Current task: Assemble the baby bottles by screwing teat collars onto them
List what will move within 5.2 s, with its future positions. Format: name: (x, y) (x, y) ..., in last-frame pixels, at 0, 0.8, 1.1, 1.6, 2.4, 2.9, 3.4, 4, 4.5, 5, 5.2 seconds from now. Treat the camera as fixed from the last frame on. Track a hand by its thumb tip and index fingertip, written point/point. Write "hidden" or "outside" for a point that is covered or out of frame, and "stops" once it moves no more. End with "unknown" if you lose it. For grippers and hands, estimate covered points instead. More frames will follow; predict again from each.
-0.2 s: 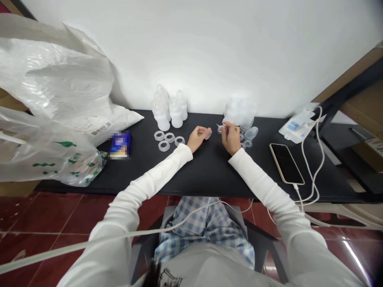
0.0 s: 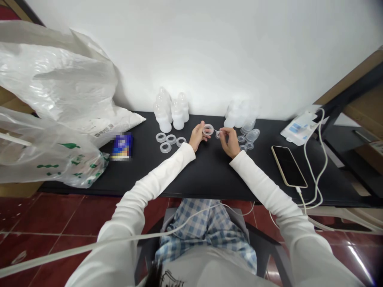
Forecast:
translucent collar ring: (208, 129) (215, 134) (213, 135) (212, 138) (213, 135) (212, 135) (211, 134) (246, 128) (248, 125) (219, 131) (217, 134)
clear silicone teat: (218, 134) (217, 134) (213, 135) (212, 137) (213, 134) (213, 134) (213, 129) hidden hidden (226, 132) (223, 135)
frosted baby bottle: (230, 120) (230, 120) (230, 120) (230, 120) (230, 120) (230, 120) (230, 120) (230, 120) (221, 123) (204, 133) (202, 135)
left hand: (205, 119)/(208, 127) (215, 132)/(212, 133) (215, 133)/(211, 134) (215, 135)/(209, 137) (213, 137)/(208, 134) (212, 137)/(208, 134) (212, 134)/(206, 132) (231, 127)/(226, 116) (221, 131)/(217, 122) (208, 139)/(206, 127) (206, 138)/(204, 127)
right hand: (221, 133)/(219, 129) (214, 133)/(215, 130) (214, 133)/(213, 133) (211, 135)/(214, 137) (213, 135)/(211, 132) (211, 134)/(210, 132) (216, 133)/(215, 126) (237, 121)/(240, 123) (241, 120)/(243, 119) (222, 134)/(223, 129) (220, 137)/(221, 132)

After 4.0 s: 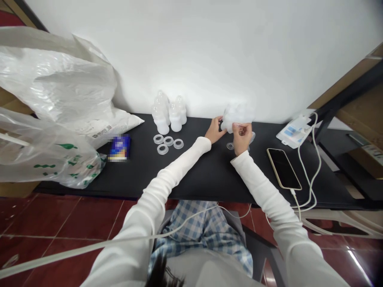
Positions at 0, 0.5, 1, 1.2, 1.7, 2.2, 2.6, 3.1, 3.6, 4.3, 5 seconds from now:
translucent collar ring: (242, 131) (243, 128) (215, 134) (213, 137) (212, 141) (214, 144) (212, 141) (217, 142) (219, 142) (211, 129) (219, 140)
clear silicone teat: hidden hidden (222, 134) (220, 137) (218, 141) hidden hidden hidden hidden (219, 127) (226, 138)
frosted baby bottle: (226, 123) (217, 125) (200, 135) (198, 137) (198, 142) (201, 143) (199, 140) (205, 142) (208, 142) (200, 132) (205, 144)
clear bottle cap: hidden hidden hidden hidden hidden hidden hidden hidden hidden (253, 128) (228, 139)
left hand: (228, 130)/(223, 119) (218, 133)/(214, 124) (204, 141)/(202, 129) (202, 140)/(200, 129) (194, 128)/(195, 136) (196, 131)/(197, 136) (194, 128)/(196, 134) (204, 148)/(208, 138) (204, 142)/(208, 142) (202, 138)/(199, 128) (209, 133)/(209, 143)
right hand: (233, 123)/(237, 126) (236, 123)/(239, 122) (218, 137)/(220, 132) (216, 139)/(218, 135) (218, 141)/(214, 146) (218, 138)/(218, 148) (210, 146)/(211, 134) (217, 139)/(219, 144) (220, 135)/(220, 147) (250, 121)/(251, 122) (228, 136)/(222, 134)

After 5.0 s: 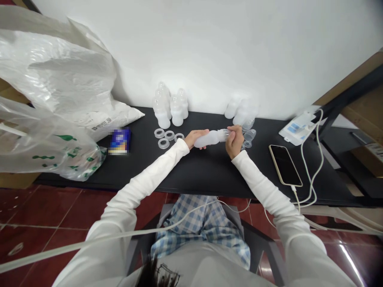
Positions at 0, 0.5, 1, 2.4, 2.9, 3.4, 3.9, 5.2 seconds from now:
translucent collar ring: (222, 136) (220, 138) (206, 108) (195, 101) stops
frosted baby bottle: (207, 140) (210, 141) (205, 115) (195, 110) stops
clear bottle cap: (231, 135) (225, 137) (207, 104) (195, 94) stops
translucent collar ring: (180, 137) (180, 137) (180, 137) (208, 135) (209, 130) (212, 130) (210, 134) (211, 134)
clear silicone teat: hidden hidden hidden (224, 133) (215, 135) (213, 131) stops
left hand: (211, 128)/(210, 139) (214, 148)/(211, 135) (209, 119)/(200, 115) (210, 139)/(212, 131) (206, 123)/(204, 129) (213, 129)/(206, 129) (210, 132)/(206, 132) (211, 136)/(206, 132)
right hand: (231, 131)/(224, 129) (227, 128)/(224, 132) (225, 132)/(229, 136) (226, 132)/(223, 129) (216, 133)/(217, 131) (212, 129)/(216, 128) (210, 131)/(212, 134) (209, 132)/(214, 133)

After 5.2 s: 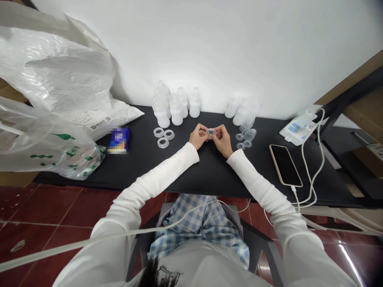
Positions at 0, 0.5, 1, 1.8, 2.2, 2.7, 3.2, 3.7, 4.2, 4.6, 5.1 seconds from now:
translucent collar ring: (211, 133) (215, 131) (218, 129) (223, 125) (222, 125) (218, 131) (216, 133) (217, 135) (215, 133) (218, 134) (212, 124)
clear silicone teat: (211, 132) (220, 127) (223, 127) (229, 125) (228, 125) hidden hidden hidden hidden hidden (219, 124)
frosted baby bottle: (239, 116) (239, 116) (242, 111) (210, 125) (209, 128) (206, 129) (202, 135) (205, 132) (205, 130) (207, 131) (201, 124)
left hand: (212, 135)/(207, 131) (213, 133)/(210, 126) (245, 115)/(243, 104) (218, 129)/(211, 114) (208, 134)/(211, 121) (202, 134)/(208, 126) (203, 128)/(203, 133) (206, 136)/(208, 124) (204, 134)/(207, 123) (202, 130)/(210, 128) (200, 128)/(202, 118)
right hand: (209, 131)/(214, 132) (218, 127)/(219, 127) (259, 117)/(257, 122) (227, 123)/(229, 123) (226, 125)/(226, 123) (221, 133)/(221, 136) (221, 133)/(217, 137) (221, 131)/(220, 142) (213, 138)/(215, 129) (220, 131)/(219, 142) (244, 119)/(247, 116)

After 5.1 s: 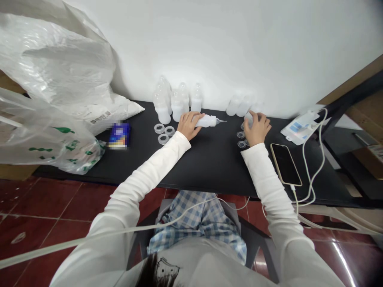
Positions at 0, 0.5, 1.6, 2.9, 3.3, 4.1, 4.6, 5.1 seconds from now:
translucent collar ring: (213, 121) (214, 122) (224, 135) (193, 104) stops
frosted baby bottle: (202, 121) (203, 121) (212, 136) (192, 114) stops
clear bottle cap: (250, 119) (251, 117) (229, 134) (193, 97) stops
translucent collar ring: (163, 139) (163, 139) (163, 139) (163, 139) (185, 147) (213, 124) stops
clear silicone teat: hidden hidden hidden (240, 144) (240, 144) (216, 125) stops
left hand: (201, 125)/(203, 115) (203, 125)/(204, 114) (217, 142)/(216, 129) (186, 131)/(183, 122) (187, 149)/(184, 142) (207, 120)/(209, 122) (214, 122)/(214, 123) (214, 126)/(211, 125)
right hand: (245, 117)/(249, 114) (246, 117)/(248, 111) (231, 124)/(229, 132) (244, 147)/(238, 141) (239, 145)/(238, 142) (219, 123)/(216, 121) (214, 125)/(220, 122) (213, 125)/(216, 129)

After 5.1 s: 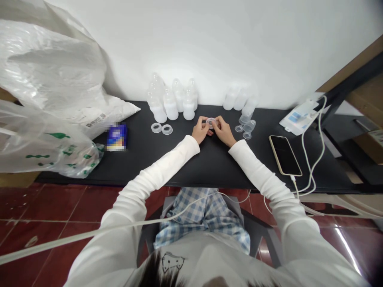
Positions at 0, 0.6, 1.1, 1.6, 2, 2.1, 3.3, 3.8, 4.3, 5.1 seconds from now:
translucent collar ring: (211, 122) (212, 125) (211, 123) (212, 124) (211, 124) (211, 124) (234, 119) (217, 126) (214, 129) (212, 131)
clear silicone teat: (211, 122) (212, 124) (211, 122) (212, 123) (213, 119) (215, 120) (241, 118) (223, 126) (221, 128) (218, 131)
frosted baby bottle: (229, 100) (229, 100) (229, 100) (229, 100) (229, 100) (229, 100) (227, 107) (203, 128) (199, 129) (198, 131)
left hand: (212, 121)/(208, 121) (213, 123)/(210, 123) (213, 124)/(205, 122) (211, 120)/(207, 122) (211, 121)/(209, 119) (212, 121)/(210, 119) (229, 114)/(224, 106) (203, 135)/(201, 118) (198, 124)/(195, 126) (196, 123)/(194, 128)
right hand: (210, 121)/(214, 125) (211, 121)/(218, 127) (209, 125)/(217, 127) (212, 121)/(216, 126) (216, 119)/(214, 126) (216, 120)/(214, 123) (243, 113)/(240, 116) (221, 123)/(222, 124) (215, 133)/(220, 126) (215, 130)/(214, 130)

